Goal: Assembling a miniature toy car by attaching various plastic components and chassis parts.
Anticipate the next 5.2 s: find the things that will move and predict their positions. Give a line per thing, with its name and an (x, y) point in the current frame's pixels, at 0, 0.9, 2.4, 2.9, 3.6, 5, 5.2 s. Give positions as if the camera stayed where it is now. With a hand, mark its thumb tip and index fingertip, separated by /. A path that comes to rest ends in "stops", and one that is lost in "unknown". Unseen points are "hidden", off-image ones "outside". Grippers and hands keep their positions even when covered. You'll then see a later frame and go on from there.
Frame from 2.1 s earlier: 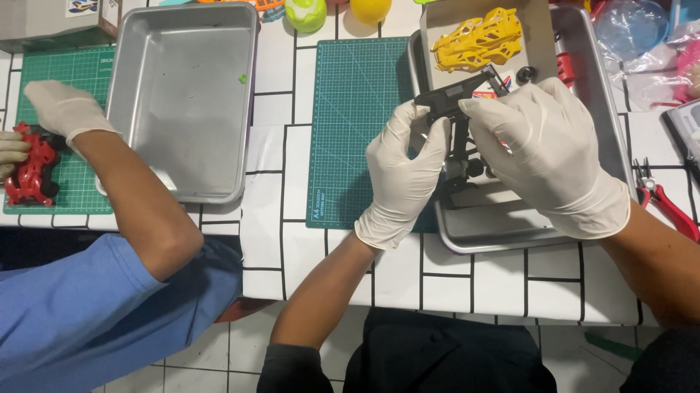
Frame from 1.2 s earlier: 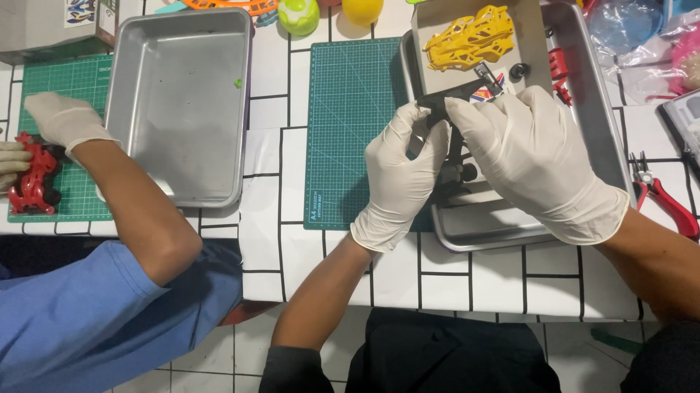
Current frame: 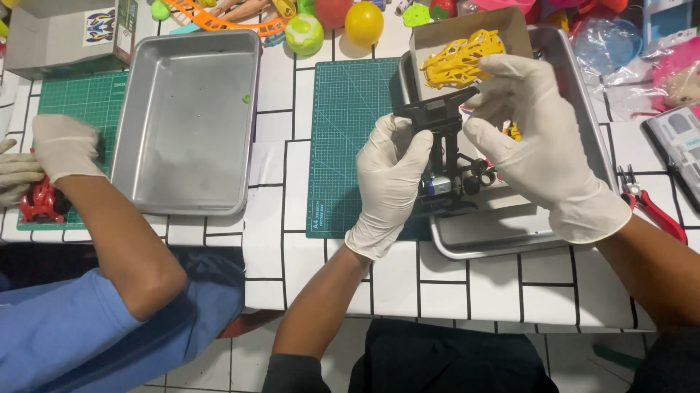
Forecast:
yellow utility knife: (510, 129) hidden hidden hidden hidden (488, 102) (486, 100)
left hand: (427, 133)/(414, 124) (436, 140)/(422, 125) (431, 135)/(417, 127) (433, 136)/(419, 126) (432, 135)/(424, 126) (435, 137)/(430, 128) (437, 139)/(431, 127)
right hand: (473, 123)/(489, 66) (449, 139)/(449, 86) (456, 140)/(458, 79) (454, 135)/(461, 85) (455, 138)/(457, 92) (465, 121)/(465, 128) (468, 118)/(467, 128)

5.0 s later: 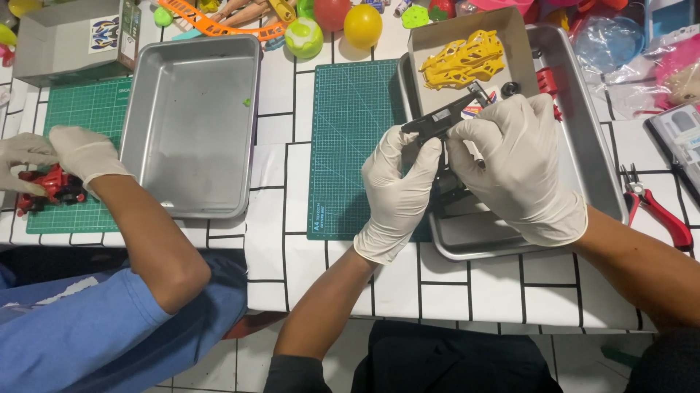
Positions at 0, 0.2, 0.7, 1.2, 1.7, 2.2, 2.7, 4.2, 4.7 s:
black toy car chassis: (444, 155) (444, 156) (439, 152) (436, 159) (437, 157) (434, 153) (431, 154) (425, 144) (429, 146)
yellow utility knife: (487, 103) (485, 101) (485, 102) (473, 102) (474, 101) (477, 98) (474, 99) (485, 98) (515, 111)
left hand: (434, 139)/(429, 129) (436, 140)/(429, 129) (427, 137)/(416, 128) (424, 139)/(414, 125) (424, 141)/(413, 127) (421, 137)/(412, 126) (415, 135)/(404, 131) (410, 119)/(401, 114) (413, 121)/(404, 115)
right hand: (464, 122)/(464, 129) (467, 119)/(466, 129) (452, 122)/(454, 121) (454, 118)/(453, 124) (460, 115)/(458, 126) (454, 110)/(457, 126) (445, 119)/(450, 124) (490, 109)/(493, 92) (475, 115)/(487, 82)

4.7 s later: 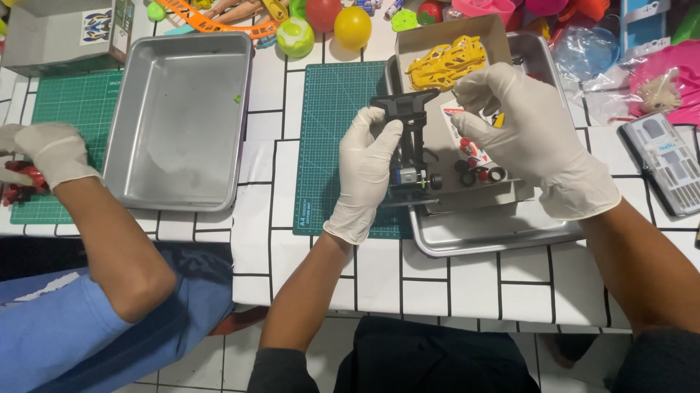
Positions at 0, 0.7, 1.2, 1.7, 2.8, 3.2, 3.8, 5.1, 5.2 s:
black toy car chassis: (411, 147) (414, 149) (416, 150) (431, 162) (429, 164) (430, 162) (426, 161) (414, 151) (412, 150)
yellow utility knife: (491, 116) (480, 123) (498, 118) hidden hidden hidden hidden (495, 137) (495, 137)
left hand: (397, 123)/(388, 116) (401, 125)/(389, 114) (403, 126)/(390, 115) (419, 139)/(406, 132) (416, 141)/(405, 136) (417, 143)/(405, 134) (415, 136)/(405, 136) (402, 126)/(391, 123) (402, 125)/(391, 123)
right hand: (454, 118)/(465, 87) (471, 114)/(475, 98) (461, 120)/(471, 108) (435, 139)/(438, 80) (443, 150)/(437, 84) (440, 145)/(434, 89) (440, 153)/(441, 76) (477, 117)/(482, 104) (489, 99)/(488, 92)

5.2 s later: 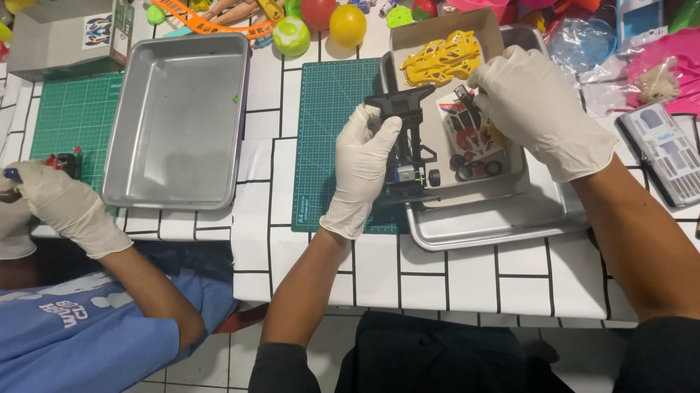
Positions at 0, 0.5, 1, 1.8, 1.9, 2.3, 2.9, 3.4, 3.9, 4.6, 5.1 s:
black toy car chassis: (408, 145) (409, 145) (409, 146) (410, 148) (411, 147) (412, 153) (414, 155) (419, 153) (420, 156) stops
small black plastic part: (465, 100) (465, 100) (454, 107) (468, 98) (465, 95) (470, 87) (490, 62) (460, 63) (449, 69) (449, 74) (453, 75)
left hand: (397, 120)/(386, 118) (398, 121)/(389, 121) (399, 121)/(390, 122) (400, 119)/(397, 119) (400, 119)/(396, 118) (406, 123)/(398, 122) (410, 123)/(400, 126) (413, 125)/(409, 121) (410, 124)/(410, 118) (413, 132)/(411, 134) (405, 133)/(402, 134)
right hand: (484, 93)/(484, 86) (503, 86)/(495, 93) (477, 111)/(482, 117) (482, 96)/(470, 92) (471, 104)/(464, 91) (477, 92)/(476, 85) (495, 74)/(471, 38) (449, 114)/(446, 77) (434, 133)/(432, 81) (434, 132)/(436, 84) (456, 107)/(440, 90)

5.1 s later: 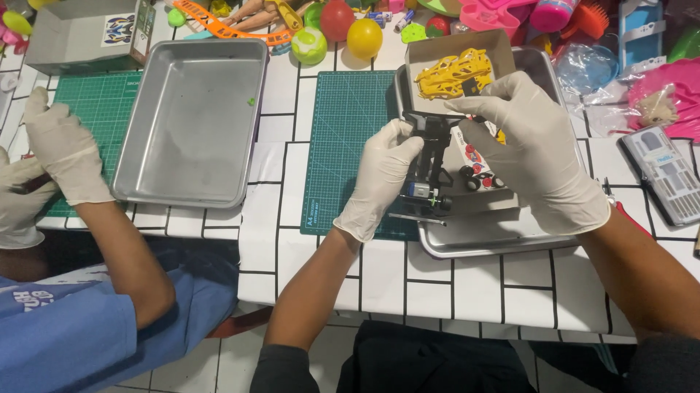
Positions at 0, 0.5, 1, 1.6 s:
black toy car chassis: (429, 165) (433, 162) (437, 162) (437, 153)
small black plastic part: (470, 87) (445, 123) (438, 125) (467, 105)
left hand: (419, 141)/(416, 142) (427, 136)/(427, 132) (430, 139)/(429, 121) (428, 136)/(420, 120)
right hand: (470, 119)/(457, 102) (476, 130)/(454, 136) (452, 120)/(443, 112) (488, 108)/(486, 104)

